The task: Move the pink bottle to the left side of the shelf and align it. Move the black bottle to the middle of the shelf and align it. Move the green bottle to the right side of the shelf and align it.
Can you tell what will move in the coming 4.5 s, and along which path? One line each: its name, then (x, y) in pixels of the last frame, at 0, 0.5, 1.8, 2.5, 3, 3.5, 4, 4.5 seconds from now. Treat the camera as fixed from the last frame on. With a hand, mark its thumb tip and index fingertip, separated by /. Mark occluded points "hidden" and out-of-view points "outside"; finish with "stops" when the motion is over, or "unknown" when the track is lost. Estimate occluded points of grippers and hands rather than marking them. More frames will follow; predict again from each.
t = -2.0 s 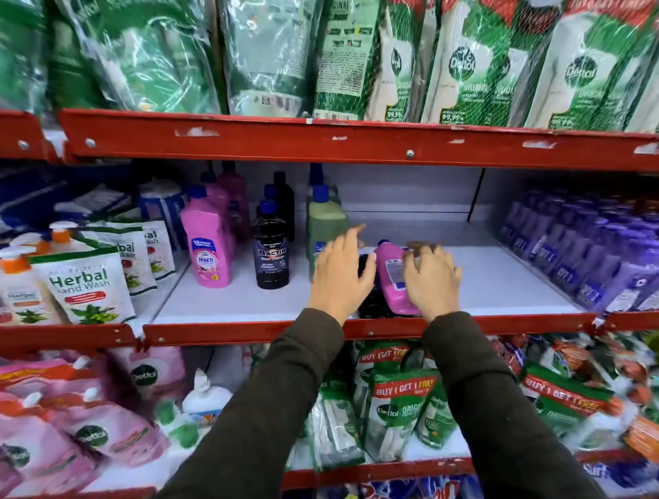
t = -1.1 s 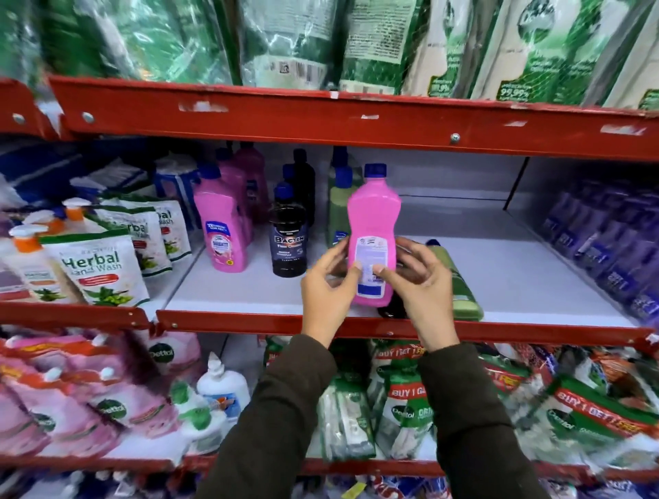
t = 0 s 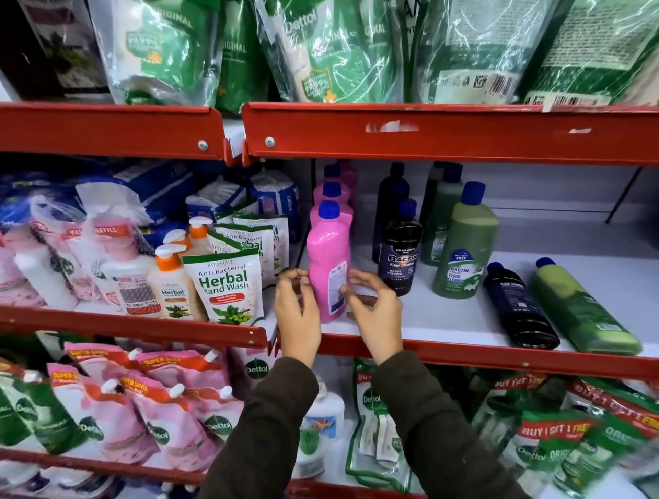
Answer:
black bottle with blue cap: (520, 308) (520, 308) (520, 304) (453, 266) (410, 274) (407, 276) stops
left hand: (302, 282)/(305, 277) (307, 286)/(306, 266) (518, 307)/(501, 304) (433, 299)/(429, 268) (385, 294)/(385, 277) (392, 295)/(393, 271) (381, 304)/(380, 285) (509, 302)/(506, 280)
right hand: (343, 290)/(349, 272) (335, 301)/(340, 277) (534, 310)/(538, 319) (456, 302)/(470, 272) (413, 307)/(433, 277) (405, 312)/(417, 280) (421, 300)/(420, 276) (556, 289)/(560, 269)

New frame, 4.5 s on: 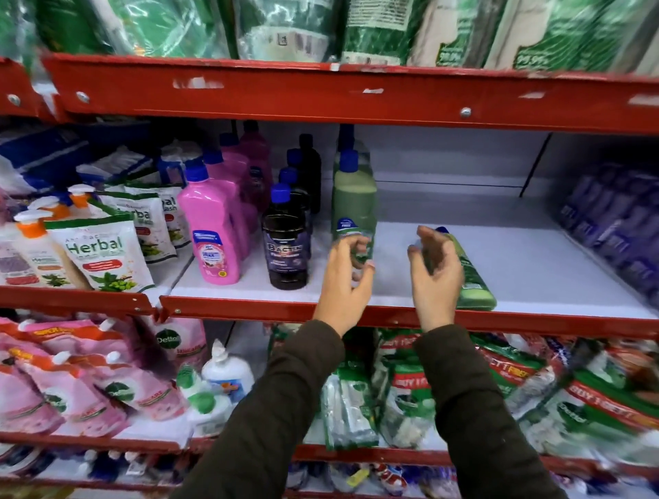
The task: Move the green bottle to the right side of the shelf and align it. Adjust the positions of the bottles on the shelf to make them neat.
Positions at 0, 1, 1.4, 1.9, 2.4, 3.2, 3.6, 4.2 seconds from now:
black bottle with blue cap: (285, 240) (285, 240) (285, 240) (285, 240) (285, 240) (285, 240) (285, 240) (279, 252)
green bottle with blue cap: (468, 276) (377, 236) (364, 235) (357, 235) (355, 234) (363, 246) stops
left hand: (368, 263)/(367, 242) (354, 275)/(346, 238) (331, 259)/(335, 244) (340, 262)/(335, 232) (326, 253)/(330, 240) (314, 264)/(333, 253) (249, 257)/(253, 237) (233, 259)/(254, 241)
right hand: (413, 250)/(417, 232) (380, 277)/(391, 243) (370, 272)/(385, 245) (353, 280)/(363, 249) (373, 269)/(385, 237) (406, 286)/(401, 254) (295, 273)/(304, 243) (304, 273)/(303, 250)

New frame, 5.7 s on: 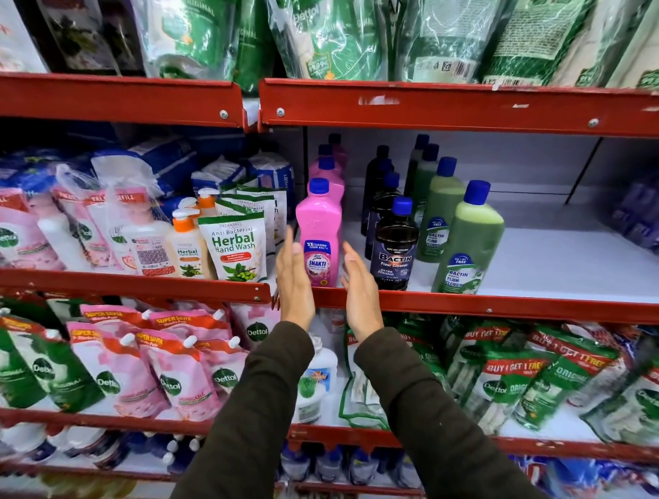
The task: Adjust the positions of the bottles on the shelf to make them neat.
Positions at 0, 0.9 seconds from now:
left hand: (293, 243)/(290, 226) (414, 273)/(411, 251)
right hand: (350, 256)/(342, 241) (478, 277)/(499, 262)

